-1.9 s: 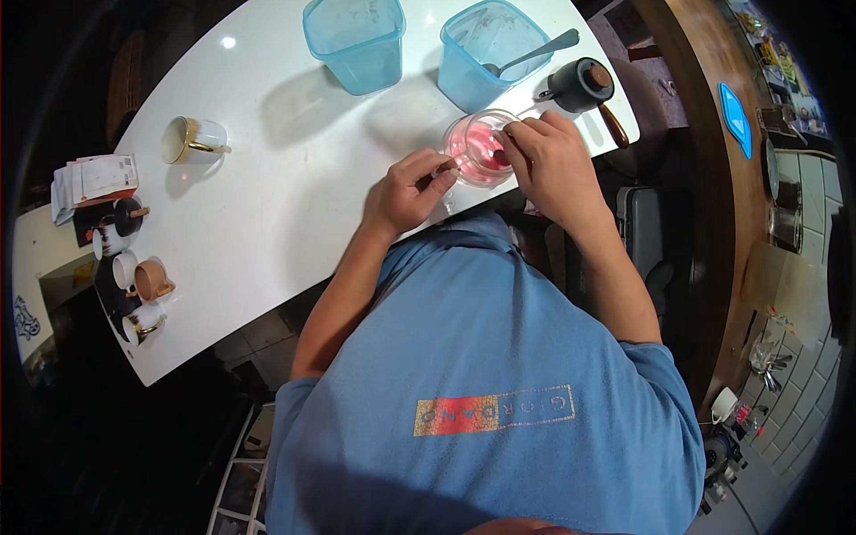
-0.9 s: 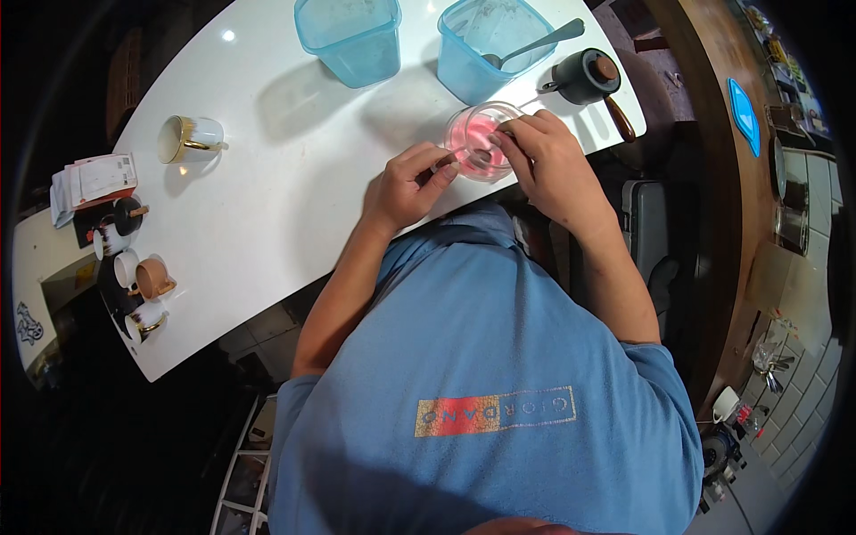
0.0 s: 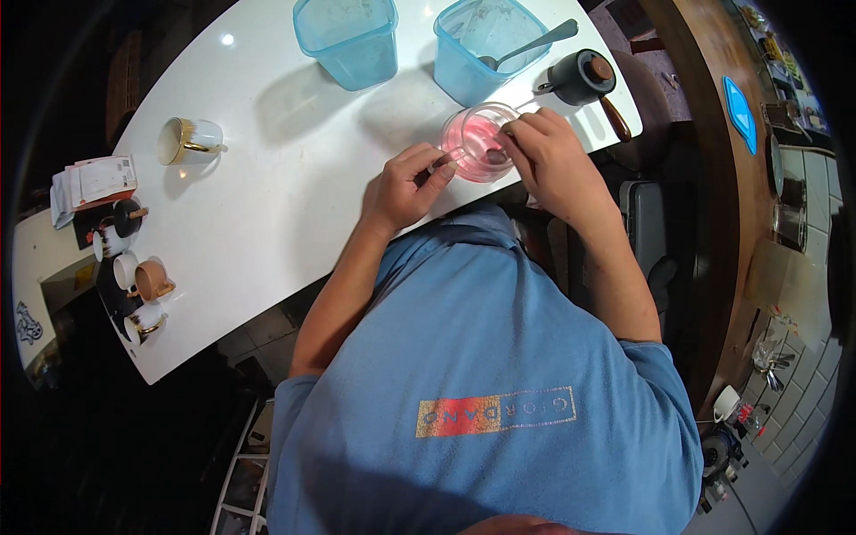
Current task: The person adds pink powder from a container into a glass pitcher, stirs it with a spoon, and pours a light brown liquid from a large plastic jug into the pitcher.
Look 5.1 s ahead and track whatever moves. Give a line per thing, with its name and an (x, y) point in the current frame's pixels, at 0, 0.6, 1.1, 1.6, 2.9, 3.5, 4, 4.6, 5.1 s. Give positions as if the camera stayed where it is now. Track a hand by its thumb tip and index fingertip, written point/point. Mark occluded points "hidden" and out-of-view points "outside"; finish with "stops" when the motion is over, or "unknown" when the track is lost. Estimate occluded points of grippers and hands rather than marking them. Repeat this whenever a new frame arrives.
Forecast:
glass pitcher: (480, 142) (479, 141) (485, 141) (483, 142) (481, 146) (478, 145) (474, 146) (420, 145) (407, 144)
small metal spoon: (499, 152) (488, 145) (545, 165) (588, 148) hidden hidden hidden hidden hidden
long metal spoon: (528, 45) (528, 45) (528, 45) (528, 45) (528, 45) (526, 45) (510, 41) (501, 43) (495, 42)
left hand: (453, 163)/(448, 161) (452, 162)/(447, 163) (453, 163)/(446, 164) (445, 160)/(444, 164) (445, 166)/(438, 169) (436, 161)/(434, 163) (437, 166)/(434, 162) (381, 169)/(380, 170) (361, 164)/(372, 162)
right hand: (511, 144)/(506, 129) (496, 145)/(490, 130) (565, 212)/(572, 187) (628, 192)/(619, 178) (660, 162)/(657, 165) (543, 36)/(551, 33) (535, 14)/(539, 17) (531, 21)/(537, 32) (521, 23)/(530, 36)

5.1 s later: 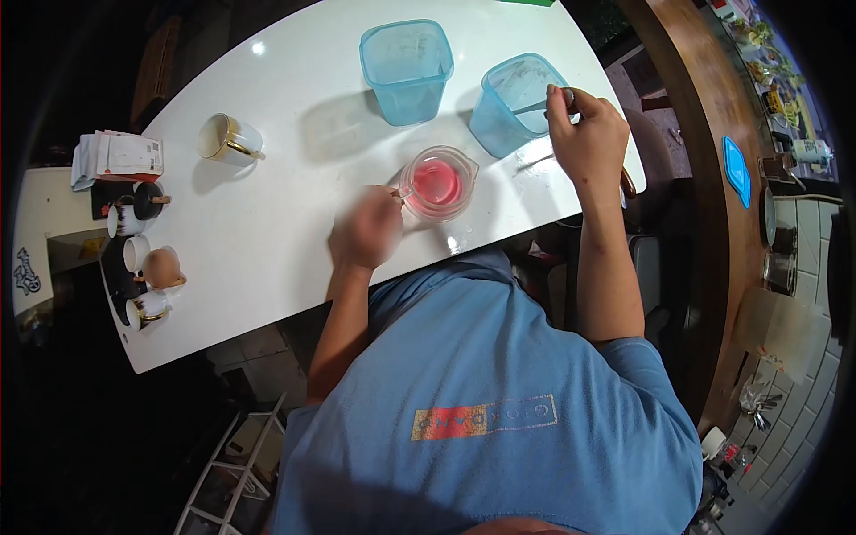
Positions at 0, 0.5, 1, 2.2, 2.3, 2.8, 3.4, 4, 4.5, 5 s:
long metal spoon: (535, 106) (535, 101) (559, 96) (566, 109) (541, 104) (525, 95) (529, 100) (534, 96) (586, 87) (506, 186)
right hand: (554, 87)/(559, 98) (557, 77)/(558, 83) (615, 77)/(603, 82) (628, 109)/(618, 101) (587, 87)/(586, 82) (546, 70)/(552, 70) (551, 71)/(552, 70) (563, 62)/(560, 68) (675, 80)/(662, 78) (565, 264)/(569, 241)

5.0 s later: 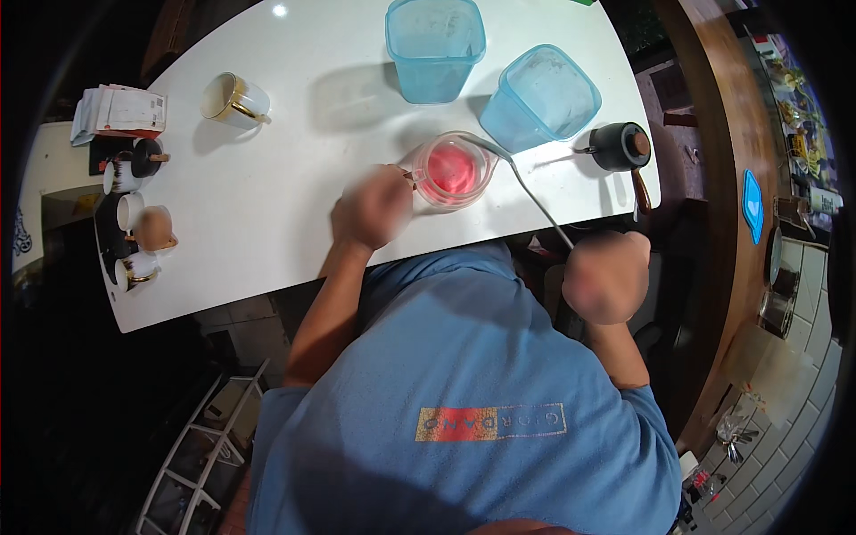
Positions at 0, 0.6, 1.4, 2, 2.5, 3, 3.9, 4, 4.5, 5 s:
glass pitcher: (452, 169) (452, 167) (479, 171) (499, 158) (495, 175) (492, 178) (492, 178) (491, 177) (497, 181) (486, 191)
long metal spoon: (524, 185) (563, 113) (589, 85) stops
black gooseneck kettle: (619, 147) (619, 147) (619, 147) (613, 145) (619, 154) (631, 169) (618, 159) (618, 157) (625, 160) (630, 161)
left hand: (410, 177)/(411, 187) (405, 169)/(409, 183) (432, 158)/(430, 184) (455, 139)/(454, 165) (451, 158)/(445, 184) (450, 167)/(437, 187) (449, 163)/(442, 188) (448, 163)/(442, 187) (453, 163)/(448, 192) (445, 166)/(427, 197)
right hand: (575, 277)/(582, 252) (607, 103)/(613, 85) (563, 147)/(577, 139) (632, 174)/(633, 184) (639, 186)/(623, 186) (642, 220)/(633, 210) (627, 214)/(628, 205) (627, 213)/(629, 204) (632, 215)/(634, 206) (640, 216)/(639, 205)

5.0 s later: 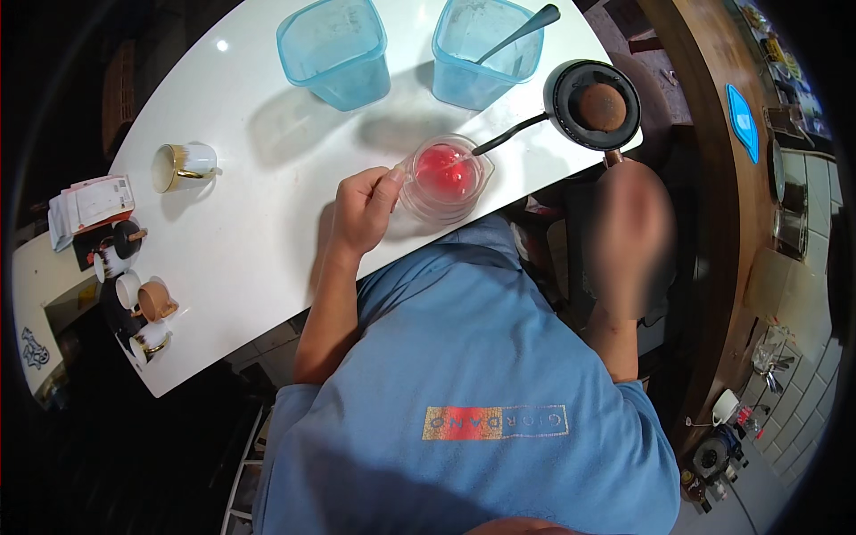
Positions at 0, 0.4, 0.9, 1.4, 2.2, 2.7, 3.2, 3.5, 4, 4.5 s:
glass pitcher: (445, 178) (428, 165) (454, 169) (450, 166) (453, 168) (463, 165) (474, 165) (480, 162) (490, 155) (488, 156)
black gooseneck kettle: (591, 106) (592, 107) (595, 106) (598, 110) (609, 124) (604, 127) (610, 130) (615, 133) (619, 130) (581, 111)
left hand: (394, 166)/(387, 200) (383, 168)/(378, 193) (398, 164)/(408, 194) (401, 166)/(400, 193) (404, 167)/(407, 197) (414, 168)/(421, 195) (426, 165)/(432, 193) (434, 160)/(437, 190) (449, 152)/(451, 180) (448, 153)/(450, 180)
right hand: (615, 168)/(612, 154) (613, 170)/(611, 160) (615, 170)/(613, 158) (615, 173)/(614, 161) (623, 180)/(621, 167) (618, 178)/(614, 168) (619, 180)/(618, 171) (622, 182)/(622, 174) (629, 171)/(619, 162) (594, 142)/(583, 141)

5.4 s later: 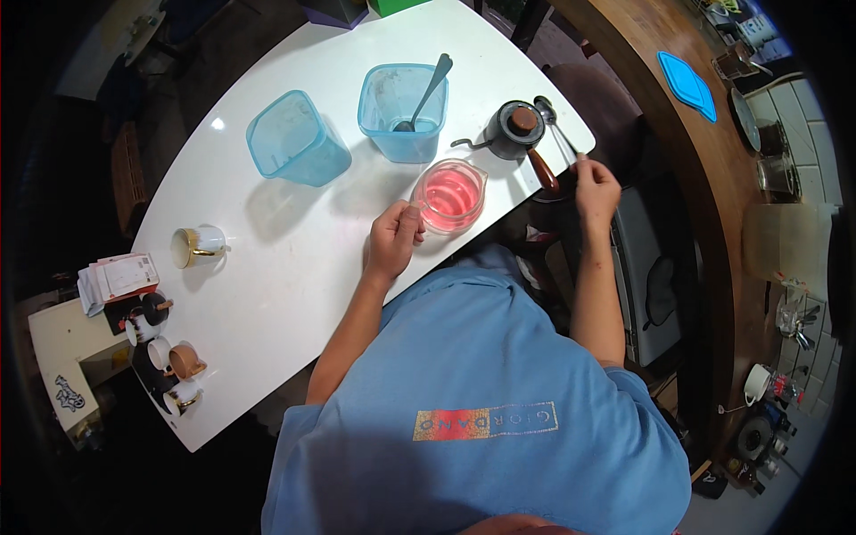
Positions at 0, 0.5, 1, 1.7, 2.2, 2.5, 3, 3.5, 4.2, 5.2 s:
small metal spoon: (558, 127) (569, 133) (347, 224) (385, 254) (401, 243) (411, 246) (427, 252) (423, 268) (414, 268) (402, 267)
left hand: (412, 202)/(419, 221) (416, 205)/(422, 222) (416, 205)/(422, 226) (428, 212)/(418, 223) (421, 215)/(420, 220) (425, 216)/(419, 219) (434, 219)/(418, 228) (432, 218)/(421, 224) stops
right hand: (582, 153)/(578, 163) (659, 175)/(635, 154) (475, 188)/(478, 176) (486, 181)/(487, 175) (469, 187)/(466, 173) (473, 195)/(467, 176) (483, 190)/(483, 177) (484, 195)/(485, 185) (477, 200)/(476, 187) (481, 187)/(483, 186)

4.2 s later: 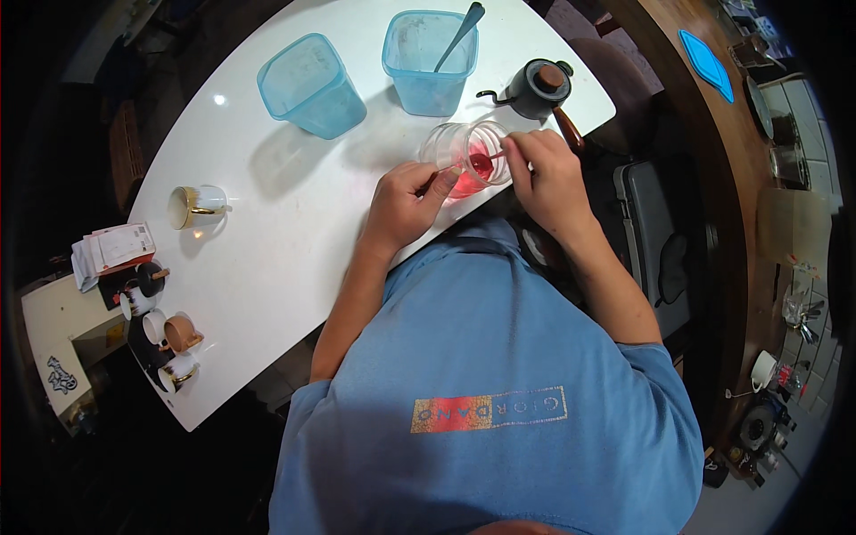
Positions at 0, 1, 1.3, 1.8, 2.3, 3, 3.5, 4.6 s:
glass pitcher: (465, 158) (463, 157) (461, 157) (436, 165) (383, 184) (424, 165) (452, 175) (542, 130)
small metal spoon: (490, 159) (486, 163) (482, 134) (447, 146) (385, 174) (453, 162) (474, 161) (639, 148)
left hand: (455, 171)/(438, 184) (448, 169)/(438, 180) (444, 167)/(429, 185) (409, 180)/(419, 191) (361, 210)/(369, 232) (398, 196)/(418, 213) (426, 205)/(450, 221) (479, 141)/(494, 174)
right hand: (503, 153)/(502, 139) (507, 140)/(508, 140) (493, 133)/(493, 122) (453, 142)/(445, 129) (394, 160)/(384, 150) (460, 125)/(464, 128) (480, 160)/(470, 144) (674, 215)/(680, 188)

